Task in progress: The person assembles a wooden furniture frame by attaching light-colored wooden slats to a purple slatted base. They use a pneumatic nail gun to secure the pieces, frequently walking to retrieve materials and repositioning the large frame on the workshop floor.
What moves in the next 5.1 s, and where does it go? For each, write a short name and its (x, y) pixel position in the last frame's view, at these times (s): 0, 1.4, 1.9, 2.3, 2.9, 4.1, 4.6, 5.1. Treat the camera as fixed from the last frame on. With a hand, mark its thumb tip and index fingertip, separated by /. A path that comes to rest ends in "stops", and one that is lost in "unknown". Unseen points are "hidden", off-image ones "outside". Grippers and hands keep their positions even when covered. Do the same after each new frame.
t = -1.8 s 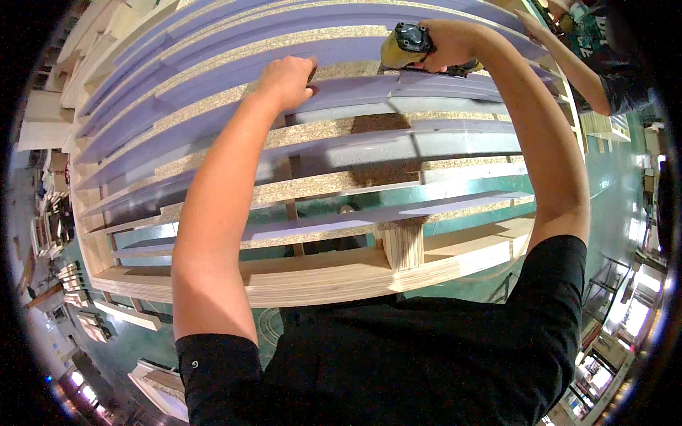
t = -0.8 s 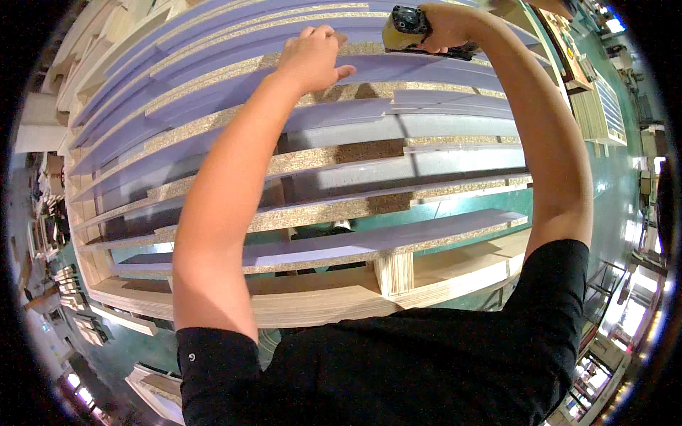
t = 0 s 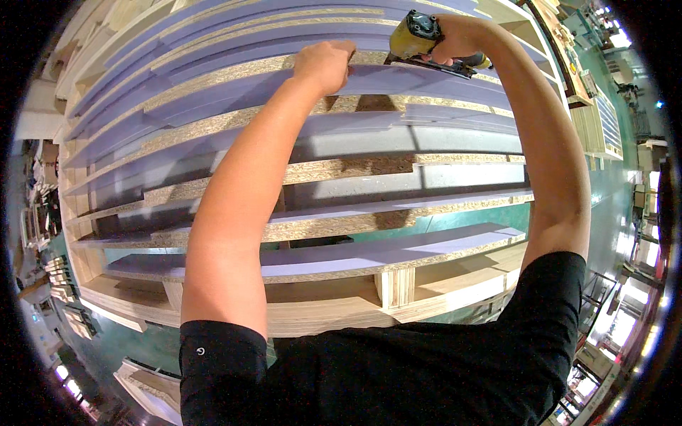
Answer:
yellow and black pneumatic nail gun: (419, 38) (221, 56) (143, 83) (144, 80) (156, 275) (406, 411) (410, 417) hidden
left hand: (343, 68)/(344, 57) (170, 108)/(167, 86) (173, 101)/(170, 84) (172, 102)/(172, 90) (170, 99)/(168, 76) (344, 337)/(342, 330) (292, 325)/(289, 318) (211, 355)/(213, 355)
right hand: (437, 59)/(426, 53) (270, 65)/(279, 54) (182, 80)/(187, 72) (182, 76)/(187, 70) (268, 269)/(283, 245) (395, 403)/(397, 404) (338, 320)/(341, 310) (301, 313)/(305, 313)

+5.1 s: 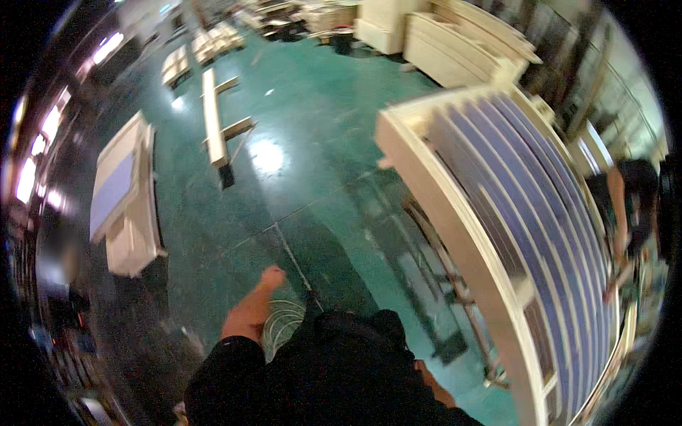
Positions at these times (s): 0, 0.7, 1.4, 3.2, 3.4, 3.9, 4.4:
long light plywood strip: (214, 115) (214, 115) (214, 115) (207, 124) (209, 126) (212, 130) (223, 64)
long light plywood strip: (210, 115) (210, 115) (210, 115) (205, 124) (206, 127) (208, 131) (218, 66)
left hand: (283, 273)/(280, 275) (257, 258)/(261, 263) (202, 211)/(204, 216) (205, 115)/(210, 121) (205, 120)/(211, 127) (205, 128)/(213, 133) (197, 78)/(214, 78)
right hand: (411, 349)/(408, 353) (352, 198)/(352, 198) (238, 162)/(248, 164) (197, 136)/(209, 138) (196, 145)/(210, 142) (196, 181)/(212, 175) (202, 142)/(224, 129)

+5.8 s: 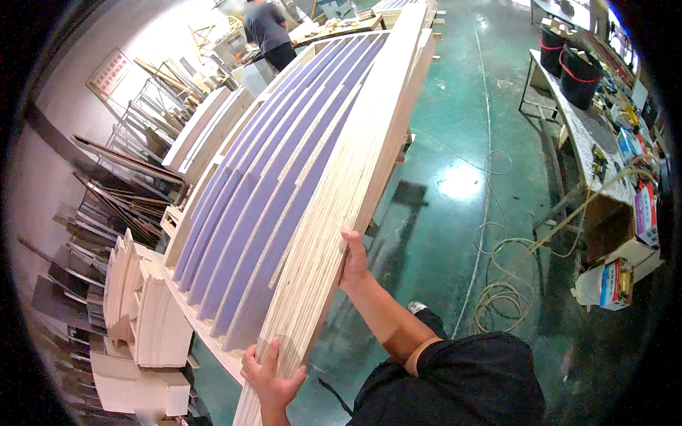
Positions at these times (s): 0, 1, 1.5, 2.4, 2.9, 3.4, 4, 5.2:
long light plywood strip: (350, 197) (363, 169) (350, 169) (315, 258) stops
long light plywood strip: (331, 192) (352, 160) (361, 160) (298, 281) (200, 398) (170, 322) (156, 261) (178, 195)
left hand: (302, 373)/(274, 344) (316, 308)/(295, 277) (311, 305)/(293, 273) (305, 376)/(273, 345) outside (187, 407)/(178, 399) (153, 346)/(148, 340) (179, 250)/(175, 245)
right hand: (344, 231)/(322, 225) (355, 174)/(351, 174) (349, 176)/(351, 181) (348, 222)/(335, 207) (210, 344)/(217, 323) (175, 294)/(182, 290) (165, 260)/(173, 260) (226, 338)/(226, 332)

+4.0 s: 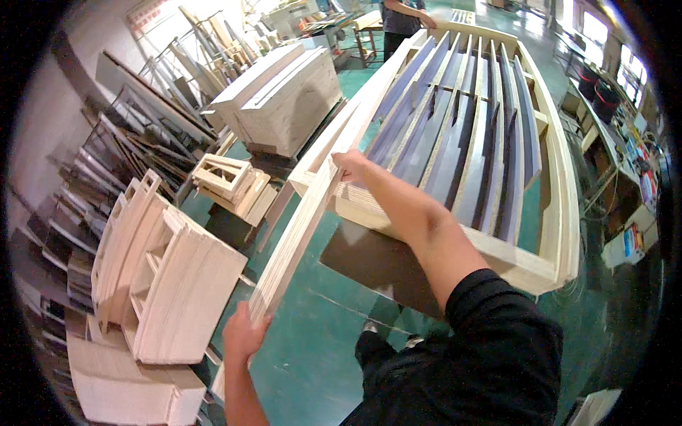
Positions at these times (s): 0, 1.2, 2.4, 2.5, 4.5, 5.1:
long light plywood strip: (563, 144) (563, 144) (572, 182) (572, 176) (520, 115) (536, 108)
long light plywood strip: (350, 136) (374, 81) (379, 90) (387, 80) (459, 44) (459, 44)
left hand: (271, 316)/(249, 307) (322, 157)/(307, 153) (325, 148)/(312, 137) (327, 145)/(315, 132) (548, 138)/(533, 124) (555, 147)/(545, 137)
right hand: (334, 152)/(338, 157) (493, 243)/(503, 229) (559, 260)/(575, 259) (557, 256)/(573, 256) (585, 242)/(584, 240) (550, 111)/(536, 97)

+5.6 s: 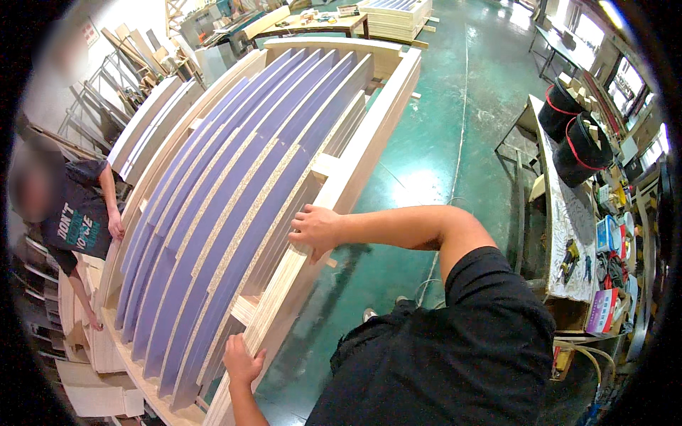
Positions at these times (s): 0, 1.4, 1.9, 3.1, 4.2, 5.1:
yellow and black pneumatic nail gun: (570, 259) (570, 259) (570, 259) (533, 269) (356, 357) outside
long light plywood strip: (315, 224) (326, 198) (306, 158) (288, 216) (222, 398) (223, 401)
left hand: (264, 353)/(241, 336) (252, 356)/(235, 335) (259, 351)/(231, 322) (249, 357)/(230, 345) outside outside
right hand: (316, 261)/(295, 237) (305, 261)/(287, 240) (515, 273)/(522, 271) (529, 274)/(537, 273) (363, 363)/(365, 355) outside

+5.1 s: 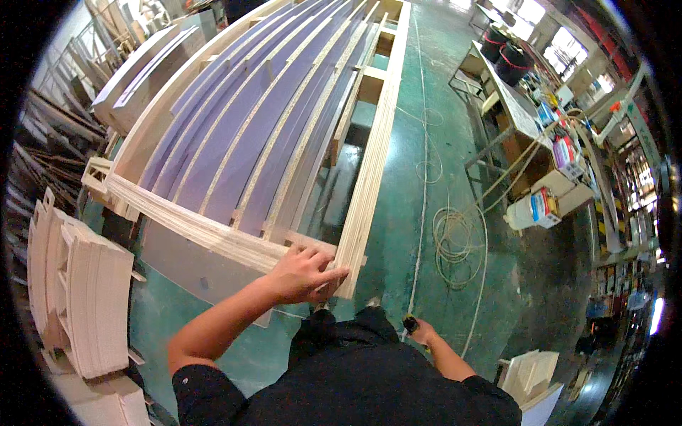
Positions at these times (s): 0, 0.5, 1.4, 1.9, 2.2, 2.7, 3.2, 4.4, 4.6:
yellow and black pneumatic nail gun: (410, 325) (379, 362) (375, 348) (369, 306) (371, 303) (368, 298) (365, 297) (367, 313) (346, 306)
long light plywood strip: (384, 122) (383, 133) (378, 155) (371, 170) (371, 184) (365, 188) (363, 197) (354, 203) (354, 203)
left hand: (326, 287)/(346, 270) (325, 283)/(343, 261) (326, 284)/(348, 261) (315, 281)/(338, 259) (317, 282)/(342, 261) (319, 282)/(342, 262) (314, 285)/(347, 265) (317, 268)/(322, 249) (318, 265)/(323, 249)
right hand: (406, 335)/(409, 323) (372, 361)/(379, 352) (365, 326)/(373, 327) (343, 284)/(363, 276) (356, 285)/(362, 272) (358, 284)/(367, 269) (353, 287)/(366, 273) (372, 301)/(382, 298) (351, 301)/(354, 304)

